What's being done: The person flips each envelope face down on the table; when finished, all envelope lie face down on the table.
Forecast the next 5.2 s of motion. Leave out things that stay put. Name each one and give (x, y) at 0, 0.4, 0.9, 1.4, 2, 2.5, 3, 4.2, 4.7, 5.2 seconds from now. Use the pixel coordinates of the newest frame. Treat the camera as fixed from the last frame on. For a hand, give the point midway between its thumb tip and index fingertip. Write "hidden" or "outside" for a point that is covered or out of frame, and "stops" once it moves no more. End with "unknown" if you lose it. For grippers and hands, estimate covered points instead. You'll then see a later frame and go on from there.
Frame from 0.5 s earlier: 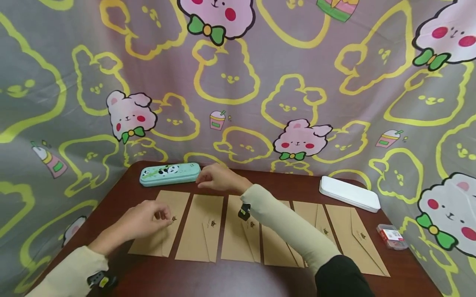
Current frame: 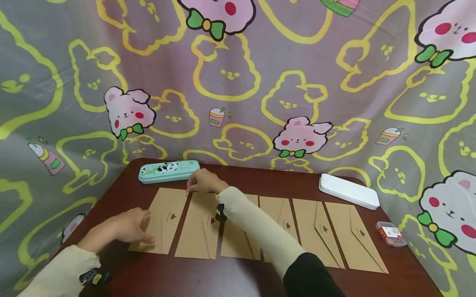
right hand: (188, 190) (185, 192) (185, 194) (187, 189) (181, 186) (181, 182) (177, 178) (174, 174) (175, 176) (178, 175)

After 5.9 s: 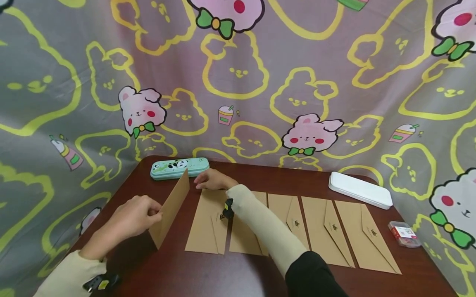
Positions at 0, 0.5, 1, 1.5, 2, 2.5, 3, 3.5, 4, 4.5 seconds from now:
brown paper envelope: (170, 209) (169, 208) (169, 208) (167, 204) (170, 199) (169, 202) (168, 205) (168, 211) stops
left hand: (157, 221) (155, 219) (160, 218) (154, 210) (151, 207) (151, 212) (150, 214) (149, 219) (148, 219) (186, 227)
right hand: (194, 186) (188, 187) (188, 187) (189, 182) (194, 172) (193, 171) (192, 174) (190, 186) (189, 190) (215, 182)

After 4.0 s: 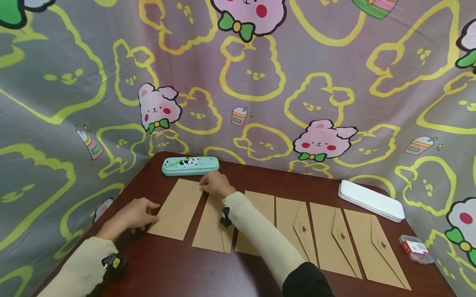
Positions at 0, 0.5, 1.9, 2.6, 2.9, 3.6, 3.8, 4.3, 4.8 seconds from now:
left hand: (159, 213) (195, 223) (205, 243) (207, 236) (208, 237) (212, 239) (212, 239) (207, 227) (211, 215)
right hand: (199, 188) (225, 182) (238, 192) (235, 184) (232, 181) (225, 176) stops

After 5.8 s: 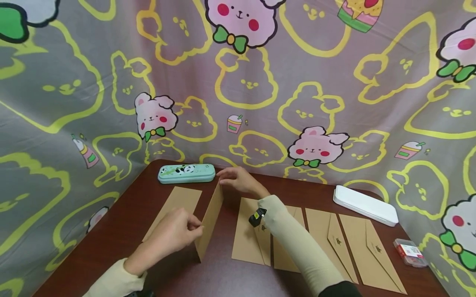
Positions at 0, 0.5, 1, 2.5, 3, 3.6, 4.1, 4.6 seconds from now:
right hand: (218, 180) (219, 184) (222, 190) (224, 199) (227, 195) (232, 192) (234, 190) (234, 189)

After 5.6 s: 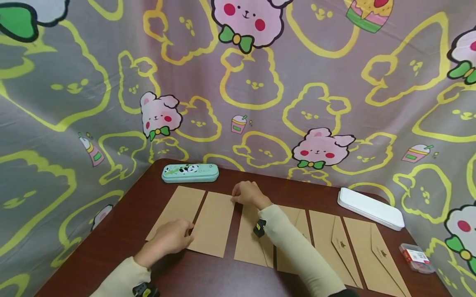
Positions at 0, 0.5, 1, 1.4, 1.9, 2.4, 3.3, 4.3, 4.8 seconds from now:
left hand: (193, 233) (208, 229) (243, 248) (242, 257) (241, 258) (241, 258) (242, 259) (249, 253) (248, 254)
right hand: (231, 199) (231, 197) (269, 205) (271, 208) (276, 202) (273, 203) (272, 199) (262, 190) (260, 188)

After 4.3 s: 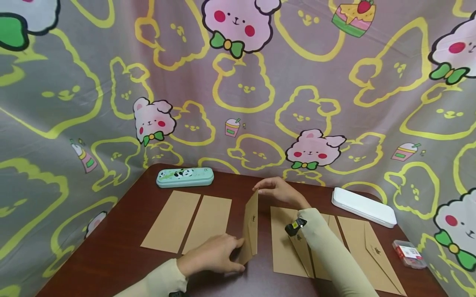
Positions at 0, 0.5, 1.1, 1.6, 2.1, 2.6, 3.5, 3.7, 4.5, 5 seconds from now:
left hand: (244, 256) (243, 256) (243, 229) (251, 231) (250, 237) (249, 238) (247, 239) (247, 240) (245, 238) (240, 231)
right hand: (256, 192) (254, 190) (253, 190) (253, 190) (252, 190) (252, 190) (251, 202) (250, 202) (248, 206) (253, 202)

